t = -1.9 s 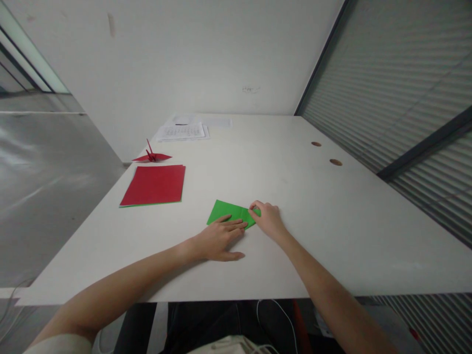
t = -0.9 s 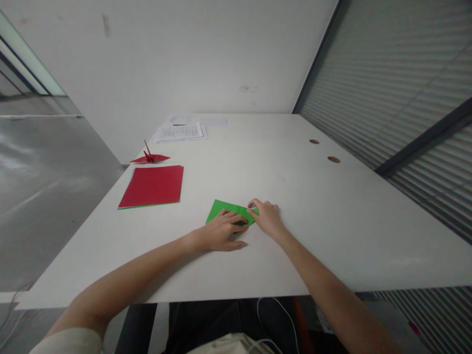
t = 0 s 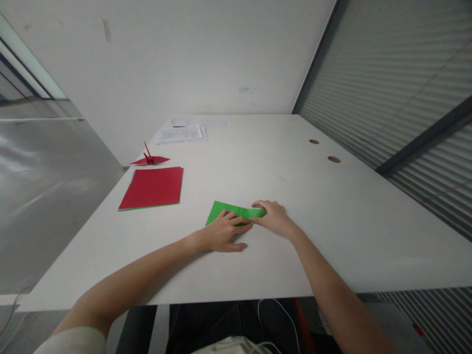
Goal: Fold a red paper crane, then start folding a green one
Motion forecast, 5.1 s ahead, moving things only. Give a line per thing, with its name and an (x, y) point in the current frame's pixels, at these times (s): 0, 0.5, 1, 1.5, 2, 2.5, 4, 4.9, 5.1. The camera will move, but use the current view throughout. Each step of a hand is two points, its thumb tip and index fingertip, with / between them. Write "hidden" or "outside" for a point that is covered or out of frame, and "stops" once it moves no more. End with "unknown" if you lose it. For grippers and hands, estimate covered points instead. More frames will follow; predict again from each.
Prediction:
green origami paper: (232, 213) (232, 214) (233, 213) (231, 213) (232, 214) (234, 215) (249, 220) (242, 210) (245, 210)
left hand: (246, 248)/(254, 228) (246, 248)/(254, 228) (246, 248)/(255, 229) (247, 248)/(253, 228) (246, 245)/(251, 229) (244, 232)/(246, 230) (236, 214)/(236, 212) (239, 225)/(237, 225) (236, 234)/(242, 233)
right hand: (251, 217)/(252, 207) (255, 218)/(257, 207) (268, 211)/(270, 203) (259, 192)/(260, 213) (269, 187)/(273, 208) (255, 202)/(261, 212) (256, 212)/(253, 198) (252, 223)/(249, 224) (256, 209)/(259, 213)

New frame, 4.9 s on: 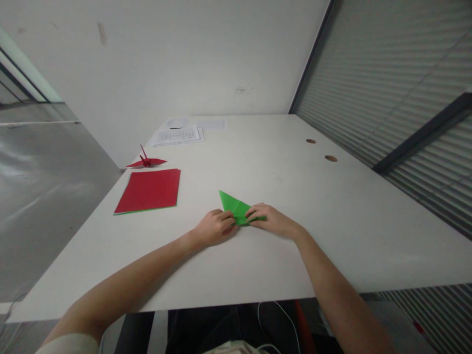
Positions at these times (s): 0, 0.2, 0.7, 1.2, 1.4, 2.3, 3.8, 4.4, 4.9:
left hand: (236, 226)/(234, 226) (234, 236)/(239, 234) (229, 233)/(240, 235) (234, 233)/(245, 232) (229, 228)/(245, 225) (235, 239)/(245, 232) (247, 253)/(252, 229) stops
right hand: (250, 224)/(246, 225) (253, 210)/(257, 214) (253, 211)/(252, 208) (253, 211)/(252, 208) (253, 211)/(252, 208) (253, 210)/(253, 208) (253, 210)/(252, 208) (253, 214)/(255, 204) (253, 216)/(256, 203)

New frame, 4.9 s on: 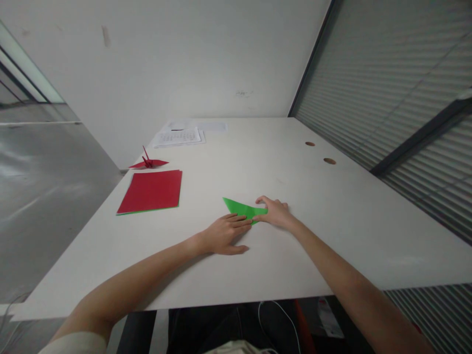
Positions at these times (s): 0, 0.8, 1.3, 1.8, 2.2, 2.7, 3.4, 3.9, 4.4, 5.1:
left hand: (247, 251)/(254, 228) (246, 251)/(254, 228) (246, 251)/(254, 228) (245, 251)/(255, 228) (245, 252)/(254, 228) (242, 230)/(248, 215) (244, 230)/(245, 214) (242, 231)/(247, 219) (237, 220)/(239, 214) (235, 222)/(236, 217)
right hand: (254, 217)/(257, 204) (257, 217)/(262, 199) (265, 208)/(263, 211) (278, 213)/(275, 215) (269, 230)/(265, 220) (257, 234)/(254, 226) (254, 236)/(253, 227) (267, 218)/(265, 217) (248, 203)/(244, 200) (248, 209)/(245, 203)

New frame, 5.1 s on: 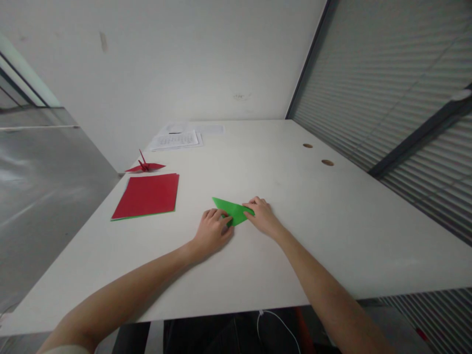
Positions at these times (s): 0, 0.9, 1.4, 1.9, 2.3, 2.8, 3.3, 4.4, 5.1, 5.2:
green origami paper: (235, 212) (237, 218) (238, 210) (227, 210) (228, 211) (240, 212) (238, 208) (236, 199) stops
left hand: (231, 226)/(233, 221) (231, 225)/(231, 214) (231, 223)/(228, 214) (227, 204)/(214, 201) (233, 211)/(216, 200) (232, 214)/(224, 202) (225, 202)/(226, 205) (214, 193)/(218, 195) stops
right hand: (245, 212)/(242, 206) (245, 210)/(241, 208) (242, 208)/(242, 207) (231, 213)/(233, 218) (233, 211)/(238, 214) (246, 205)/(243, 205) (249, 203)/(251, 206) (253, 201)/(253, 202) (255, 199)/(253, 199) (255, 199)/(253, 199)

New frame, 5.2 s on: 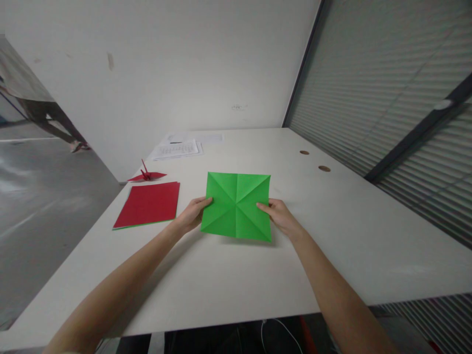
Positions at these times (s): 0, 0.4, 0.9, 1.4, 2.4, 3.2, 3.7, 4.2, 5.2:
green origami paper: (236, 206) (239, 206) (238, 203) (235, 206) (234, 211) (246, 221) (243, 223) (243, 223) (239, 228)
left hand: (214, 200)/(218, 200) (221, 208)/(223, 200) (218, 207)/(221, 199) (218, 209)/(228, 206) (222, 220)/(235, 209) (222, 203)/(231, 209) (231, 210)/(234, 214) (229, 209)/(234, 221) (232, 215)/(228, 211)
right hand: (256, 204)/(254, 205) (256, 201)/(256, 201) (258, 199)/(257, 200) (253, 202)/(253, 196) (246, 213)/(245, 207) (250, 217)/(248, 210) (247, 219)/(245, 214) (246, 219)/(244, 214) (249, 212)/(240, 213)

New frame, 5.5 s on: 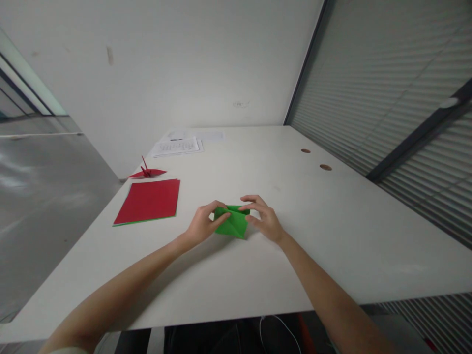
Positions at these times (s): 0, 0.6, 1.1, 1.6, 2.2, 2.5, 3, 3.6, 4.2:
left hand: (229, 214)/(227, 212) (232, 213)/(233, 208) (233, 217)/(236, 213) (231, 216)/(235, 212) (229, 213)/(231, 212) (231, 212)/(233, 212) (227, 207)/(231, 207) (225, 204)/(226, 207) (230, 210)/(230, 215)
right hand: (244, 215)/(238, 211) (241, 215)/(239, 214) (241, 216)/(239, 212) (243, 214)/(240, 211) (245, 214)/(243, 216) stops

